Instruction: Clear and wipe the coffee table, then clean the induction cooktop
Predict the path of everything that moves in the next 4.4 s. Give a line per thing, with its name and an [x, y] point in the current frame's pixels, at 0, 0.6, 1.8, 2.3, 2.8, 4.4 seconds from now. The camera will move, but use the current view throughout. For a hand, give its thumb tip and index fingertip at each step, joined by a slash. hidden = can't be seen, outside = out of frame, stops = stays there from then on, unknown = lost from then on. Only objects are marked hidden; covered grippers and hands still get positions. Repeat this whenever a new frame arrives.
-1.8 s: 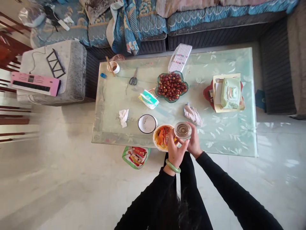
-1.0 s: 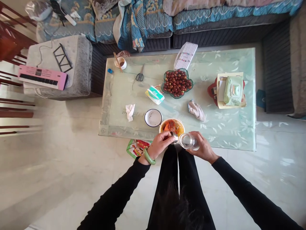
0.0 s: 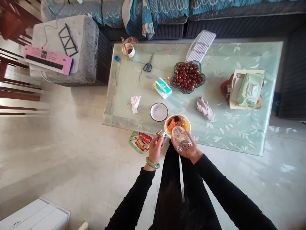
clear glass bottle: [182, 140] [180, 136] [185, 138] [182, 139] [184, 141] [188, 142]
round metal bottle lid: [162, 134] [164, 131] [168, 127] [169, 130] [169, 129] [172, 129]
left hand: [164, 135]/[164, 139] [166, 133]/[168, 138] [168, 129]/[167, 131] [168, 128]/[168, 131] [167, 128]/[167, 129] [175, 130]/[173, 130]
right hand: [183, 126]/[175, 130] [183, 127]/[175, 131] [187, 129]/[179, 135] [184, 131]/[178, 137] [182, 147]/[185, 135] [184, 138]/[183, 136]

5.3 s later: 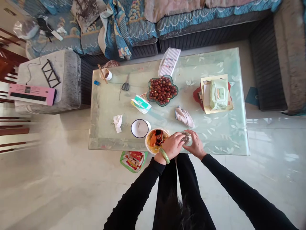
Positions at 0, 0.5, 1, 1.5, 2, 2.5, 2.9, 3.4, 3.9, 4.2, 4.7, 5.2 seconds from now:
clear glass bottle: [186, 139] [212, 125] stops
round metal bottle lid: [186, 137] [212, 124] stops
pale pink wiping cloth: [184, 117] [186, 116] [187, 118] [178, 109] [178, 107] [177, 106] [177, 107] [177, 107] [176, 106] [177, 107] [178, 104] [187, 66]
green dish of red dates: [162, 90] [162, 90] [162, 90] [162, 90] [161, 91] [154, 95] [132, 87] stops
clear plastic marker case: [169, 62] [169, 62] [169, 62] [169, 62] [169, 62] [169, 62] [169, 62] [169, 62] [167, 61] [163, 82] [160, 94] [154, 95]
red snack packet: hidden hidden hidden [143, 95] [143, 95] [143, 95] [143, 95] [144, 97] [144, 102] stops
left hand: [183, 141]/[186, 136] [185, 126]/[185, 116] [184, 120]/[186, 116] [166, 112]/[164, 110] [159, 102]/[156, 102] [152, 106]/[147, 107] [140, 99]/[137, 97] [148, 92]/[149, 92] [170, 78]/[158, 68] [165, 98]/[154, 87] [155, 99]/[154, 99] [150, 103]/[149, 101]
right hand: [183, 142]/[185, 132] [204, 127]/[216, 119] [200, 135]/[207, 130] [181, 115]/[182, 110] [178, 113]/[179, 111] [178, 113]/[179, 110] [178, 113]/[179, 109] [177, 113]/[178, 109] [177, 113]/[178, 108] [177, 113]/[179, 108] [179, 108]/[181, 103] [184, 70]/[187, 65]

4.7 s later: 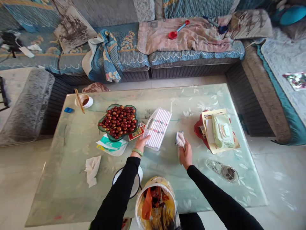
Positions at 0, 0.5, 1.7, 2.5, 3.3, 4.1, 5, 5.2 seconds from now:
pale pink wiping cloth: [180, 140] [184, 96] [198, 86] [158, 111] [174, 116] [170, 159] [183, 168] [176, 167]
clear plastic marker case: [157, 128] [150, 129] [150, 129] [138, 142] [125, 155] [150, 143] [175, 137] [181, 135]
left hand: [151, 135]/[149, 133] [144, 138]/[142, 136] [144, 138]/[143, 136] [124, 161]/[125, 156] [112, 186]/[113, 173] [142, 163]/[141, 158] unknown
right hand: [181, 145]/[183, 138] [182, 100]/[184, 96] [192, 91]/[194, 86] [148, 115]/[145, 114] [180, 123]/[174, 119] [183, 162]/[173, 157] [185, 181]/[178, 169] [187, 181]/[178, 170]

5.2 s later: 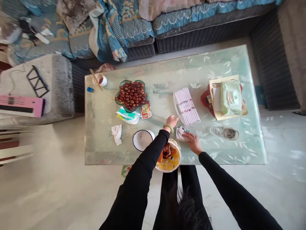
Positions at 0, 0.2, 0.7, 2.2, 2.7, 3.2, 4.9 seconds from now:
pale pink wiping cloth: [181, 133] [179, 133] [179, 133] hidden hidden [182, 137] [186, 99]
green dish of red dates: [131, 95] [131, 95] [131, 95] [131, 95] [131, 95] [131, 95] [167, 82]
clear plastic marker case: [186, 107] [186, 107] [186, 107] [234, 87] [228, 92] stops
red snack packet: [146, 111] [145, 109] hidden [227, 91] [223, 94] [226, 95] [226, 95]
left hand: [177, 115]/[175, 115] [156, 112]/[149, 108] unknown

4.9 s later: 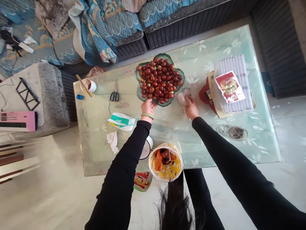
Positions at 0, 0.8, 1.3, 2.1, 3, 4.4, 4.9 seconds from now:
pale pink wiping cloth: [184, 96] [189, 128] [187, 129] hidden [191, 158] stops
green dish of red dates: [160, 80] [177, 101] stops
white enamel mug: [147, 147] [147, 147] [141, 147] [181, 138] [204, 128] stops
small yellow lined trash bin: [165, 162] [165, 162] [165, 162] [165, 162] [167, 161] [165, 188] [167, 178]
left hand: [152, 99]/[151, 99] [168, 113]/[166, 113] [135, 152]/[131, 148] [167, 146]/[166, 139] [166, 172]/[161, 167] [162, 205]/[157, 193] [164, 194]/[158, 183]
right hand: [187, 109]/[184, 100] [196, 135]/[192, 126] [190, 137]/[189, 128] [187, 154]/[186, 144] [198, 148]/[199, 143] [177, 141]/[177, 140] unknown

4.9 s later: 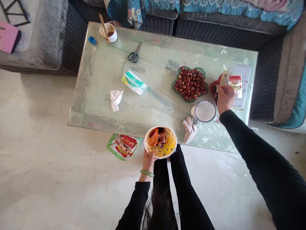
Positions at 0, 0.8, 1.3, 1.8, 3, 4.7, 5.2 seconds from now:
pale pink wiping cloth: [190, 129] [190, 129] [188, 124] [174, 125] [178, 109] [132, 125] [153, 98]
small yellow lined trash bin: [161, 142] [163, 147] [158, 157] [162, 149] [154, 149] [137, 145] [134, 145]
left hand: [157, 151]/[151, 144] [161, 155]/[154, 148] [156, 163]/[150, 158] [159, 152]/[154, 149] [152, 153]/[148, 150] [133, 152]/[128, 149] [129, 150]/[125, 150]

